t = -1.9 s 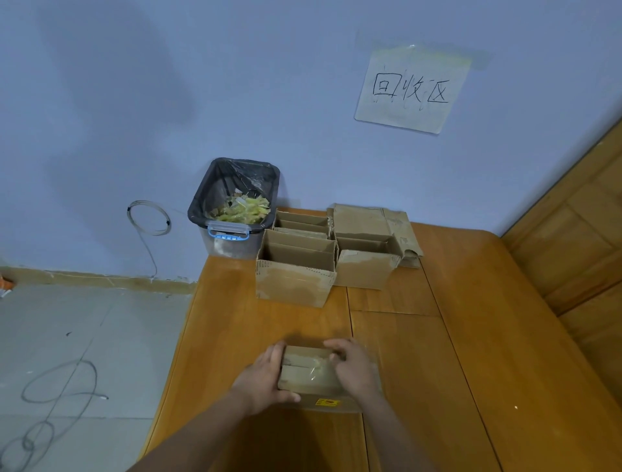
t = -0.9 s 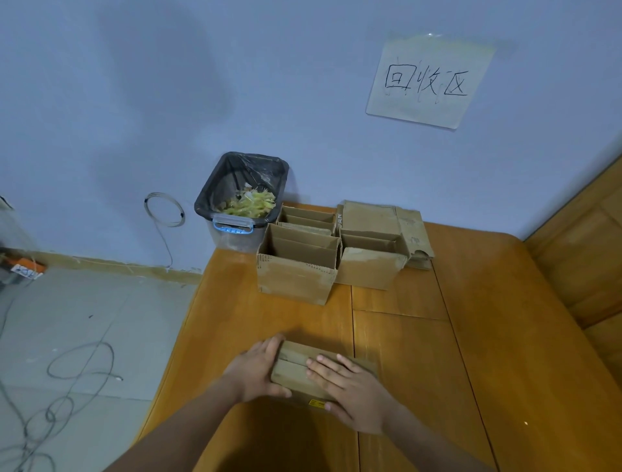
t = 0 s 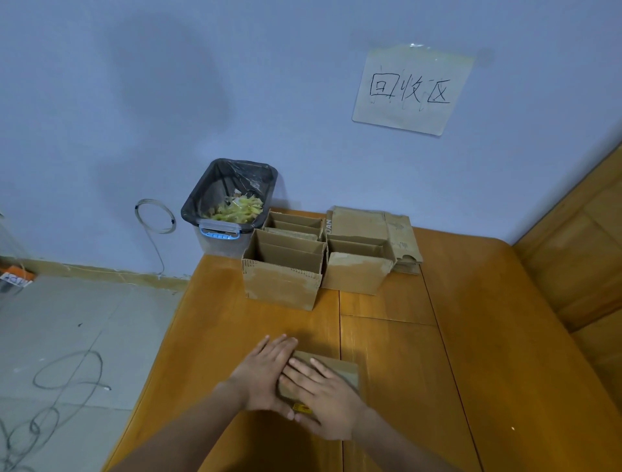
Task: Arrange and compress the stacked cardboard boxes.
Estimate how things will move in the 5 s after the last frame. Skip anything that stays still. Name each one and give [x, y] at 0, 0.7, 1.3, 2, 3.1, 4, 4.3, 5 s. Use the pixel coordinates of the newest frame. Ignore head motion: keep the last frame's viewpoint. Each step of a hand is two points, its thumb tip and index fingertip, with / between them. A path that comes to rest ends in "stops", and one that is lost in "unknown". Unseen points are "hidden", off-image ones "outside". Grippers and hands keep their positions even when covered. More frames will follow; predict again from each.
cardboard box with yellow sticker: [316, 383] [313, 386] [311, 385] [312, 388] [311, 388] [287, 381] [286, 377] [270, 367]
left hand: [300, 412]/[296, 334] [295, 404]/[296, 343] [296, 402]/[296, 342] [295, 404]/[294, 343] [294, 402]/[294, 342] [266, 394]/[269, 338] [282, 394]/[284, 327] [304, 391]/[302, 335]
right hand: [294, 413]/[283, 373] [325, 416]/[308, 385] [311, 401]/[299, 371] [332, 420]/[317, 382] [326, 419]/[309, 378] [340, 426]/[325, 382] [336, 423]/[325, 379] [324, 414]/[318, 367]

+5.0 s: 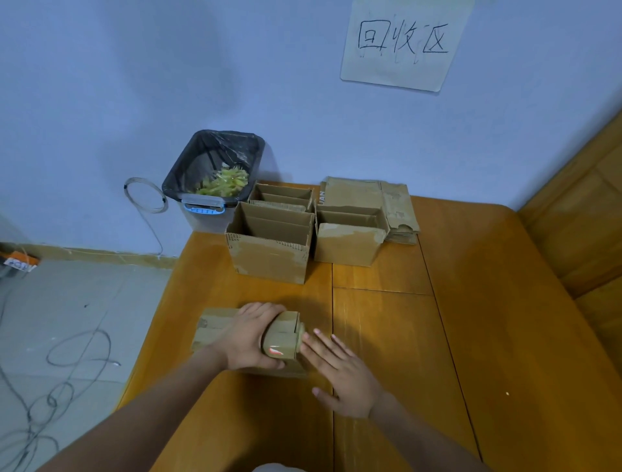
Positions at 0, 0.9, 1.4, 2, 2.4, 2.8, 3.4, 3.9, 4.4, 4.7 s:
cardboard box with yellow sticker: [253, 341] [255, 340] [257, 334] [233, 303] [220, 281] [228, 268] [232, 265] [234, 265] [233, 264] [229, 266]
strip of yellowish packing tape: hidden hidden [321, 338] [287, 291] [264, 240] [239, 193] hidden hidden hidden hidden
left hand: [287, 363]/[287, 307] [286, 358]/[284, 304] [285, 347]/[281, 292] [270, 328]/[278, 275] [255, 297]/[266, 251] [262, 285]/[274, 241] [250, 281]/[267, 250] [251, 280]/[268, 250] [251, 282]/[271, 248] [249, 285]/[269, 248]
right hand: [309, 384]/[303, 339] [291, 372]/[297, 322] [318, 367]/[324, 324] [292, 314]/[290, 279] [276, 255]/[269, 232] [247, 196]/[245, 184] [209, 172]/[206, 167] [214, 187]/[217, 186] [209, 168]/[214, 172] [227, 168]/[231, 170]

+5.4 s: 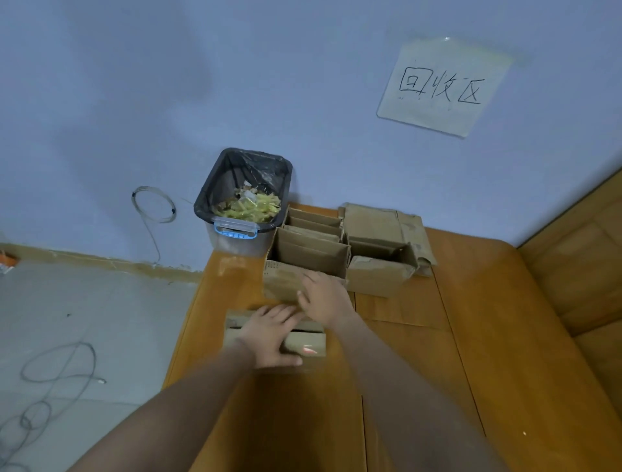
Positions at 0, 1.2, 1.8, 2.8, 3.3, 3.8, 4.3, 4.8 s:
cardboard box with yellow sticker: [275, 338] [295, 369] [295, 368] [294, 346] [296, 349] [297, 348] [296, 347] [304, 350]
left hand: [303, 359]/[308, 307] [299, 347]/[299, 329] [293, 401]/[298, 327] [295, 387]/[300, 307] [296, 385]/[293, 309] [261, 332]/[272, 304] [240, 333]/[246, 305] [285, 391]/[301, 311]
right hand: [300, 288]/[297, 270] [311, 347]/[308, 324] [302, 390]/[303, 357] [300, 328]/[309, 300] [306, 338]/[306, 301] [341, 336]/[331, 308] [354, 337]/[350, 314] [314, 390]/[317, 317]

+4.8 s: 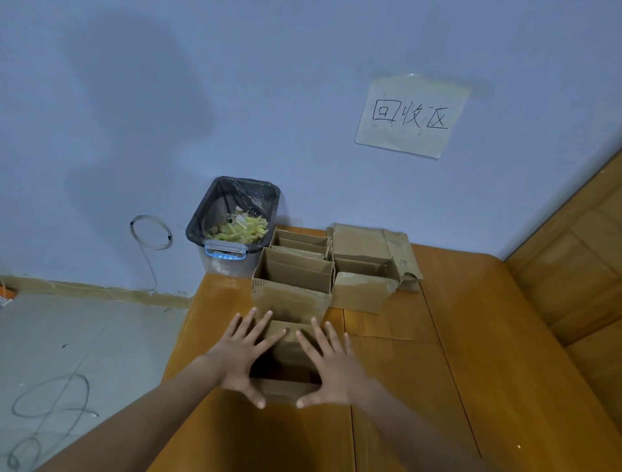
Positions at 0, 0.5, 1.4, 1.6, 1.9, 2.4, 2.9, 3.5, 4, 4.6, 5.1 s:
cardboard box with yellow sticker: [287, 363] [286, 368] [287, 404] [286, 395] [286, 373] [294, 375] [295, 384] [296, 383] [294, 385] [296, 381] [308, 396]
left hand: [269, 404]/[284, 325] [272, 385]/[277, 337] [281, 387]/[285, 344] [284, 371]/[281, 326] [270, 367]/[261, 325] [275, 385]/[273, 352] [286, 383]/[277, 363] [285, 381]/[279, 360] [281, 377]/[274, 351] [271, 398]/[262, 367] [277, 392]/[275, 397]
right hand: [298, 403]/[299, 330] [300, 388]/[302, 341] [307, 387]/[301, 343] [308, 370]/[310, 331] [308, 371]/[313, 331] [309, 373]/[314, 346] [316, 381]/[322, 368] [315, 368]/[321, 347] [315, 370]/[321, 346] [321, 381]/[334, 354] [333, 400]/[344, 376]

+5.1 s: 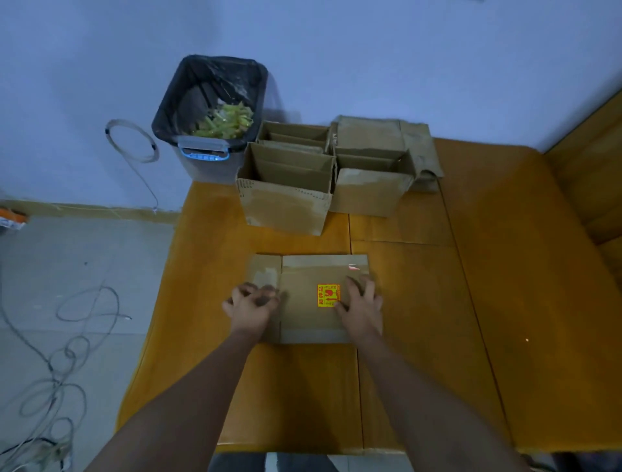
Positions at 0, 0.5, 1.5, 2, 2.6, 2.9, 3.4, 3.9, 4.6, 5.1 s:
cardboard box with yellow sticker: [309, 299] [327, 256] [411, 128] [465, 101] [442, 64] [409, 97] [376, 158] [375, 161] [388, 139] [388, 139]
left hand: [275, 296]/[274, 301] [297, 268]/[296, 262] [418, 143]/[395, 122] [511, 112]/[490, 98] [459, 13]/[457, 14] [410, 57]/[404, 62] [382, 131]/[367, 133] [378, 146]/[369, 141] [414, 134]/[391, 108] [365, 182]/[371, 137]
right hand: [336, 302]/[347, 279] [365, 265]/[382, 252] [499, 127]/[527, 117] [589, 76]/[604, 64] [514, 39]/[533, 33] [459, 73]/[473, 68] [407, 139]/[416, 136] [412, 148]/[417, 135] [431, 129]/[433, 124] [388, 187]/[385, 142]

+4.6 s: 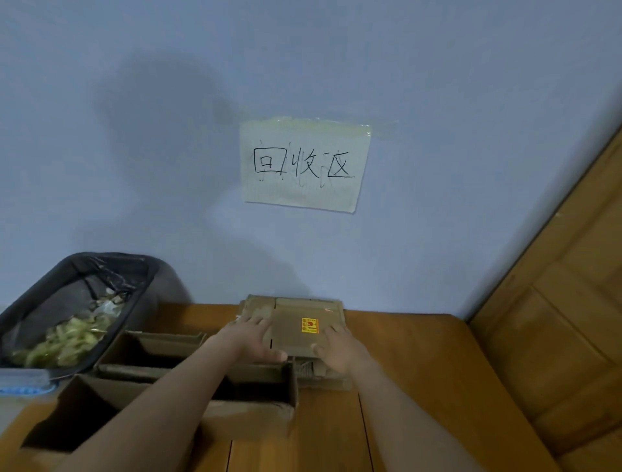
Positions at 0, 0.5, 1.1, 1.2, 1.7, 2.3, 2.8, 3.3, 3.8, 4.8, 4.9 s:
plain cardboard box with torn patches: [248, 399] [250, 396] [255, 403] [260, 401] [282, 406] [272, 453] outside outside outside outside outside
left hand: [286, 353]/[271, 314] [234, 414]/[251, 346] [238, 416]/[262, 355] [240, 419]/[263, 359] [284, 441]/[292, 364] outside/[279, 421] outside outside outside outside outside
right hand: [312, 341]/[321, 327] [261, 422]/[266, 353] [271, 419]/[268, 358] [273, 421]/[271, 360] [291, 452]/[291, 369] outside/[283, 430] outside outside outside outside outside

